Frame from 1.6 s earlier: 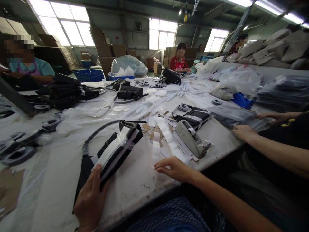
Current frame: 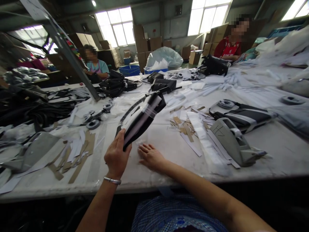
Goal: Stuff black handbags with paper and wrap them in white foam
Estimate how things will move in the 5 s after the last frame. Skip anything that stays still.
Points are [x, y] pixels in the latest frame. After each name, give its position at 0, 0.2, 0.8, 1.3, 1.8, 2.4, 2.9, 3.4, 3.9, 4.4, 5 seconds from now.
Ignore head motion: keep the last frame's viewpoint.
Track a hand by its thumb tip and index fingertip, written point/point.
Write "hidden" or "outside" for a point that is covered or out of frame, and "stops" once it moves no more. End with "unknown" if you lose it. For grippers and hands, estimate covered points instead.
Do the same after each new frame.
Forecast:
black handbag with white foam wrap: [141, 120] [148, 132] [151, 150] [148, 150] [153, 146] [153, 145] [154, 147] [156, 147] stops
small white foam strip: [140, 153] hidden hidden hidden hidden hidden hidden hidden [154, 183] [156, 184] [156, 187]
small white foam strip: hidden hidden [136, 121] [133, 122] [143, 152] [146, 159] [148, 160] [146, 157] [145, 153] [144, 152] [143, 150]
left hand: [130, 142]/[124, 130] [136, 151]/[134, 139] [145, 168]/[151, 158] [145, 167]/[151, 157] [147, 168]/[149, 161] [147, 168]/[148, 158] [146, 167]/[149, 158] [149, 168]/[149, 156] [150, 167]/[149, 156] [149, 167]/[151, 156] [146, 166]/[151, 156]
right hand: [138, 160]/[138, 148] [138, 166]/[137, 157] [136, 135]/[139, 132] [132, 121]/[134, 122] [149, 162]/[141, 162] [147, 157]/[144, 158] [140, 147]/[139, 148] [154, 192]/[148, 182] [158, 190]/[157, 192] [161, 188]/[156, 188] [164, 198]/[159, 202]

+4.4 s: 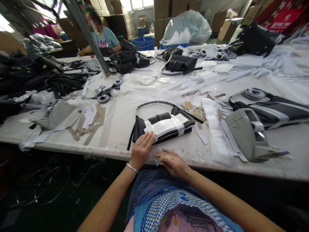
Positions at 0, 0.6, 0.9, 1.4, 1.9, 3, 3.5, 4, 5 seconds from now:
small white foam strip: [157, 159] [158, 161] [158, 149] [152, 133] [150, 132] [152, 132] [153, 132] [153, 132] [149, 133]
left hand: [153, 144]/[156, 135] [150, 143]/[156, 135] [151, 144]/[156, 135] [150, 144]/[154, 139] [150, 143]/[154, 133] [152, 144]/[155, 131] [152, 144]/[155, 132] [153, 145]/[155, 132] [149, 143]/[150, 131]
right hand: [162, 163]/[157, 162] [163, 171]/[159, 173] [164, 149]/[160, 151] [147, 123]/[147, 124] [148, 126]/[150, 126] [260, 125]/[262, 131] [305, 167]/[300, 171] [303, 166]/[300, 164] [151, 129]/[150, 128]

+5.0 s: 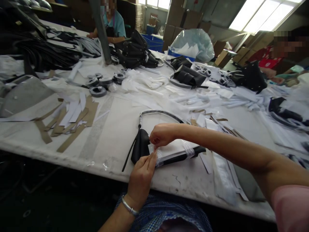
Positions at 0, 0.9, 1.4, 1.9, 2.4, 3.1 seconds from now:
right hand: [156, 148]/[156, 147] [153, 145]/[152, 143] [150, 140]/[149, 134] [149, 126]/[148, 127] [149, 133]/[147, 133] [150, 142]/[153, 140]

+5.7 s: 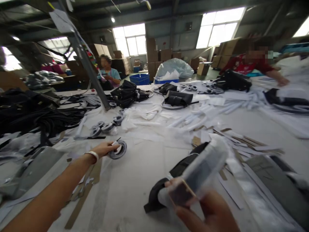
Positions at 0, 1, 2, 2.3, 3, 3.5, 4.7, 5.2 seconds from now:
coiled strap in white wrap: [117, 150] [232, 212] [226, 191] [245, 209] [262, 214] [279, 228] outside outside
brown cardboard strip: hidden hidden [231, 172] [242, 200] [250, 206] [242, 189] hidden hidden
left hand: [124, 145]/[119, 150] [228, 186]/[206, 180] [211, 174]/[196, 160] [229, 181]/[207, 170] [238, 189]/[209, 160] [254, 198]/[197, 141] [229, 196]/[216, 186] [233, 209]/[222, 176]
right hand: [178, 208]/[172, 189] [199, 188]/[202, 173] [242, 185]/[235, 183] [269, 224]/[243, 203] [255, 182]/[223, 180] [272, 188]/[236, 188] [242, 210]/[215, 182] unknown

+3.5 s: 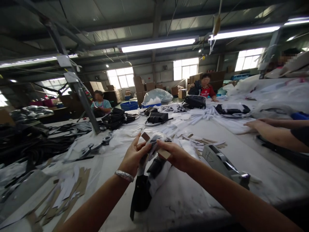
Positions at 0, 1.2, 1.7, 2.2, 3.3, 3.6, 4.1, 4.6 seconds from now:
coiled strap in white wrap: [154, 147] [151, 149] [149, 145] [150, 147] [149, 150] [149, 151] [151, 151] [154, 154]
brown cardboard strip: [155, 146] hidden hidden [146, 149] [141, 154] [141, 155] [145, 154] [149, 160]
left hand: [152, 143]/[145, 133] [148, 147]/[147, 147] [150, 153]/[146, 140] [151, 151]/[148, 141] [151, 152]/[145, 143] [152, 153]/[145, 143] [152, 153]/[148, 145] [155, 158]/[149, 145]
right hand: [158, 139]/[153, 146] [152, 151]/[150, 149] unknown

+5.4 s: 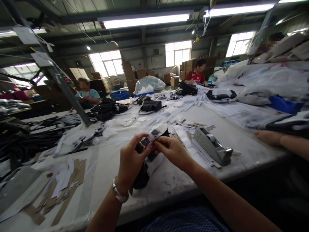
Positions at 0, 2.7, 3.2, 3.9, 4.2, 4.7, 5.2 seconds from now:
black handbag with gold clasp: [151, 106] [151, 106] [153, 103] [147, 140] [144, 164] [150, 165] [152, 167]

